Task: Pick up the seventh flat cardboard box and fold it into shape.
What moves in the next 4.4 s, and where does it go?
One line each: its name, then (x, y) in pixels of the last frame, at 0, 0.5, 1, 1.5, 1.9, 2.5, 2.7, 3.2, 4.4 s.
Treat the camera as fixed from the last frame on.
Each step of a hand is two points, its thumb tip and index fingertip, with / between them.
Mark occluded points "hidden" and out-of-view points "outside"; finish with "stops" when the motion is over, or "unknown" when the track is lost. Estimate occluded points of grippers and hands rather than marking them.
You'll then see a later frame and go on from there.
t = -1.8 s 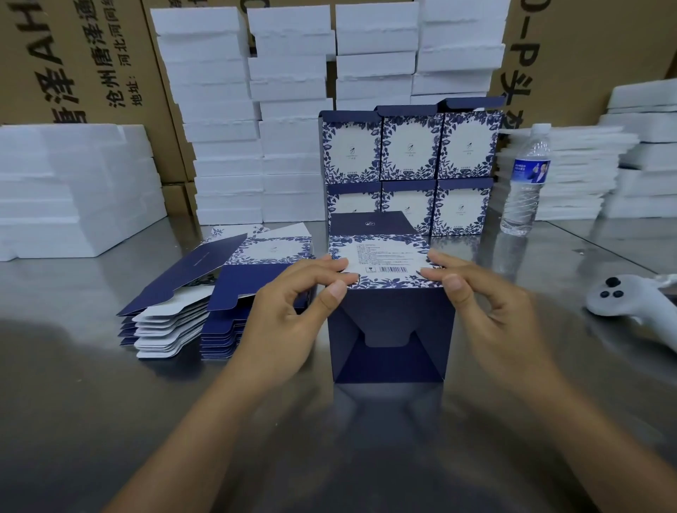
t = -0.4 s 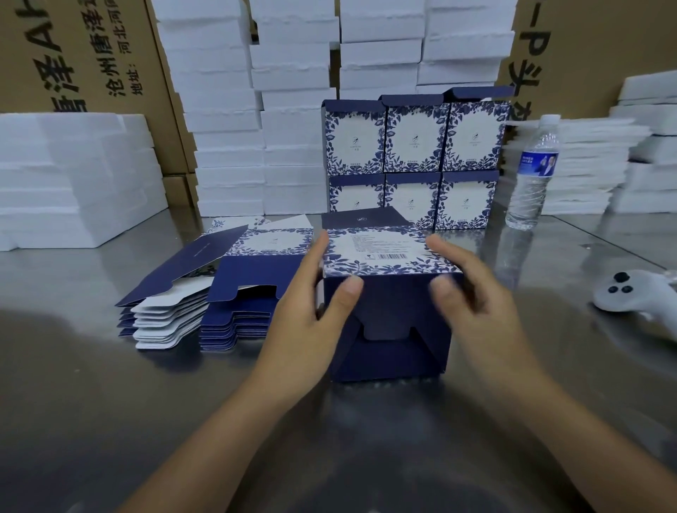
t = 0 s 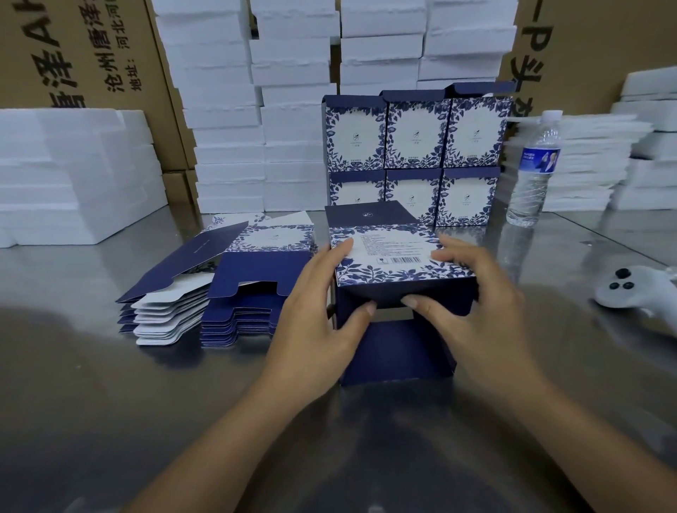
navy and white floral cardboard box: (397, 299) (397, 299) (392, 300) (391, 298) (392, 299) (391, 300) (392, 299) (399, 270) (391, 290)
left hand: (369, 301)/(354, 237) (375, 290)/(345, 222) (359, 314)/(347, 232) (364, 321)/(332, 228) (373, 283)/(369, 249) (349, 272)/(353, 242) (343, 267)/(348, 234) (338, 273)/(331, 223) (344, 269)/(349, 244)
right hand: (403, 297)/(433, 259) (413, 295)/(426, 254) (411, 297)/(419, 250) (404, 300)/(417, 258) (405, 297)/(424, 256) (455, 256)/(427, 258) (457, 250)/(450, 227) (450, 261)/(441, 241) (413, 286)/(445, 234)

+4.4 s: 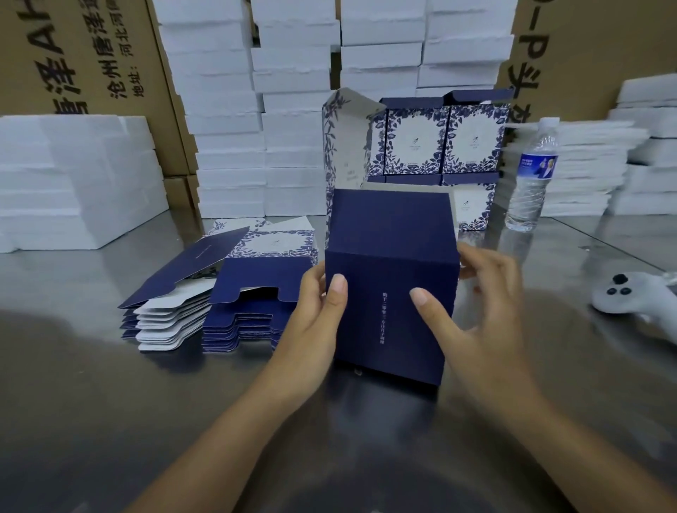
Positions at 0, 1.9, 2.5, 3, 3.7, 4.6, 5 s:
navy and white floral cardboard box: (391, 296) (404, 270) (388, 273) (396, 297) (412, 313) (400, 307) (398, 308)
left hand: (345, 276)/(350, 251) (399, 291)/(345, 216) (390, 274)/(316, 207) (369, 268)/(353, 213) (368, 267)/(375, 199) (375, 277)/(378, 286) (375, 274)/(371, 284)
right hand: (413, 292)/(444, 242) (367, 310)/(362, 318) (394, 298)/(382, 303) (458, 287)/(438, 297) (431, 266)/(414, 254) (398, 274)/(399, 286) (419, 270)/(419, 286)

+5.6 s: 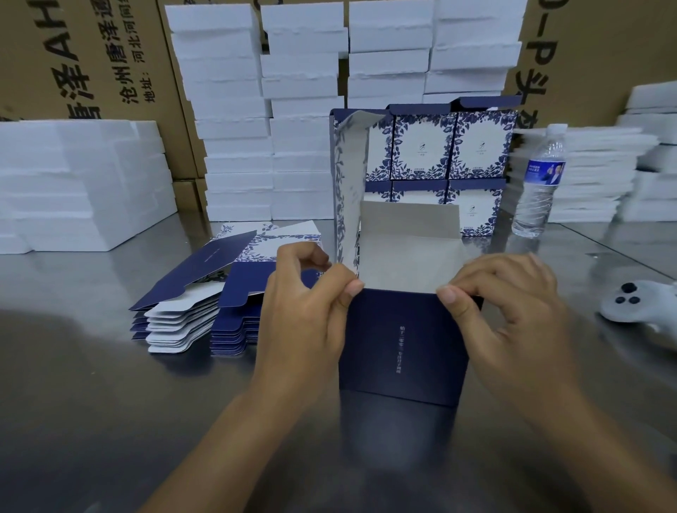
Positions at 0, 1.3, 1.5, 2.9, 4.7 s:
navy and white floral cardboard box: (406, 317) (408, 330) (414, 336) (424, 337) (420, 349)
left hand: (346, 272)/(347, 286) (355, 281)/(368, 290) (356, 290)/(380, 274) (362, 298)/(385, 275) (342, 255)/(356, 257)
right hand: (446, 282)/(448, 305) (539, 253)/(537, 243) (478, 262)/(467, 285) (444, 259)/(463, 263) (434, 248)/(425, 239)

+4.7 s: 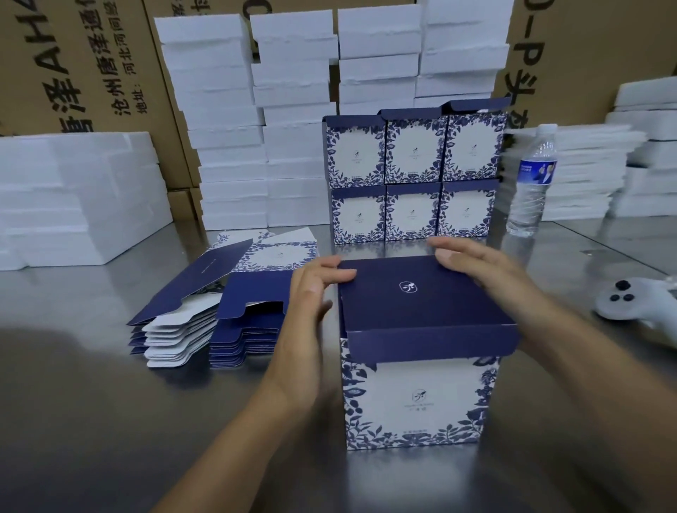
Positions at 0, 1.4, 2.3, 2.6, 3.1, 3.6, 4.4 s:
navy and white floral cardboard box: (420, 354) (415, 351) (418, 350) (418, 352) (418, 352) (421, 355) (420, 317)
left hand: (339, 263)/(353, 264) (385, 250)/(382, 263) (361, 255)/(358, 270) (362, 255)/(360, 273) (357, 253)/(351, 276) (351, 247)/(348, 273) (384, 246)/(389, 262)
right hand: (430, 253)/(421, 245) (382, 252)/(390, 261) (395, 248)/(405, 255) (409, 252)/(412, 268) (426, 242)/(425, 267) (433, 237)/(434, 267) (426, 297)/(426, 276)

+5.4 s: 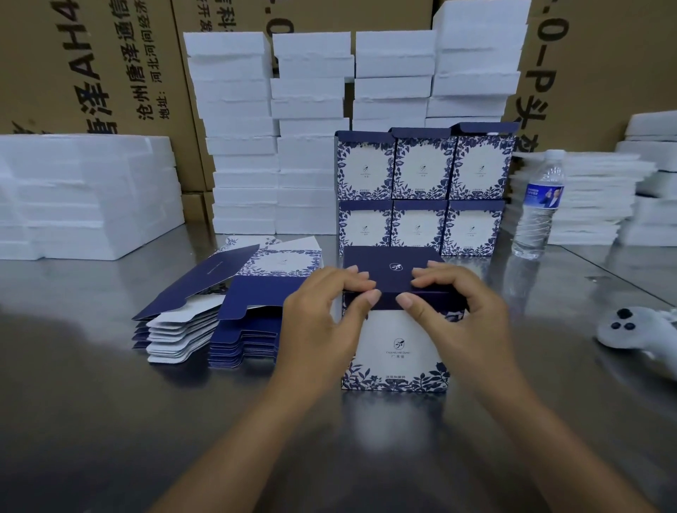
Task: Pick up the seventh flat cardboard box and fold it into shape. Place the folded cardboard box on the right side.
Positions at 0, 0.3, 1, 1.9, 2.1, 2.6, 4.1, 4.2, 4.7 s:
left hand: (369, 292)/(370, 287) (367, 290)/(369, 291) (362, 296)/(371, 289) (348, 291)/(369, 280) (343, 291)/(366, 280) (357, 301)/(371, 280) unknown
right hand: (402, 297)/(411, 283) (411, 290)/(418, 289) (430, 288)/(434, 289) (447, 294)/(428, 286) (456, 292)/(429, 283) (435, 300)/(438, 270) unknown

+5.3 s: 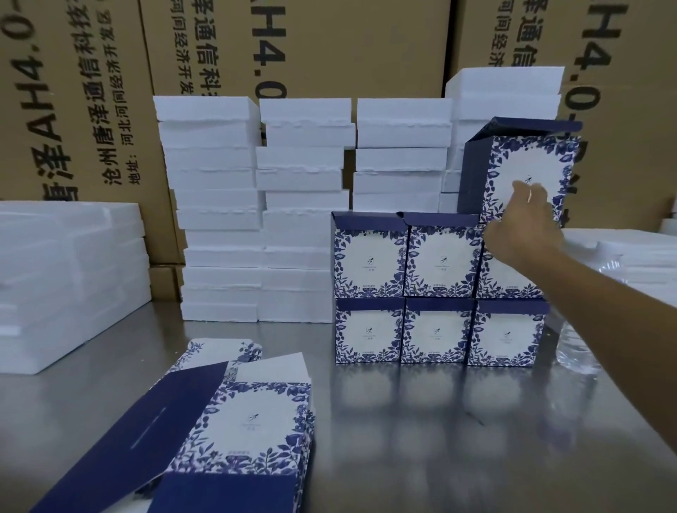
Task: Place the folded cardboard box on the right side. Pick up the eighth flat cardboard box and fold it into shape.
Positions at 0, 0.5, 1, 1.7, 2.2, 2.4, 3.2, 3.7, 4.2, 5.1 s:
flat navy and white floral cardboard box: (197, 425) (197, 425) (197, 425) (222, 499) (369, 485) (378, 461) (406, 471) (393, 500) outside outside

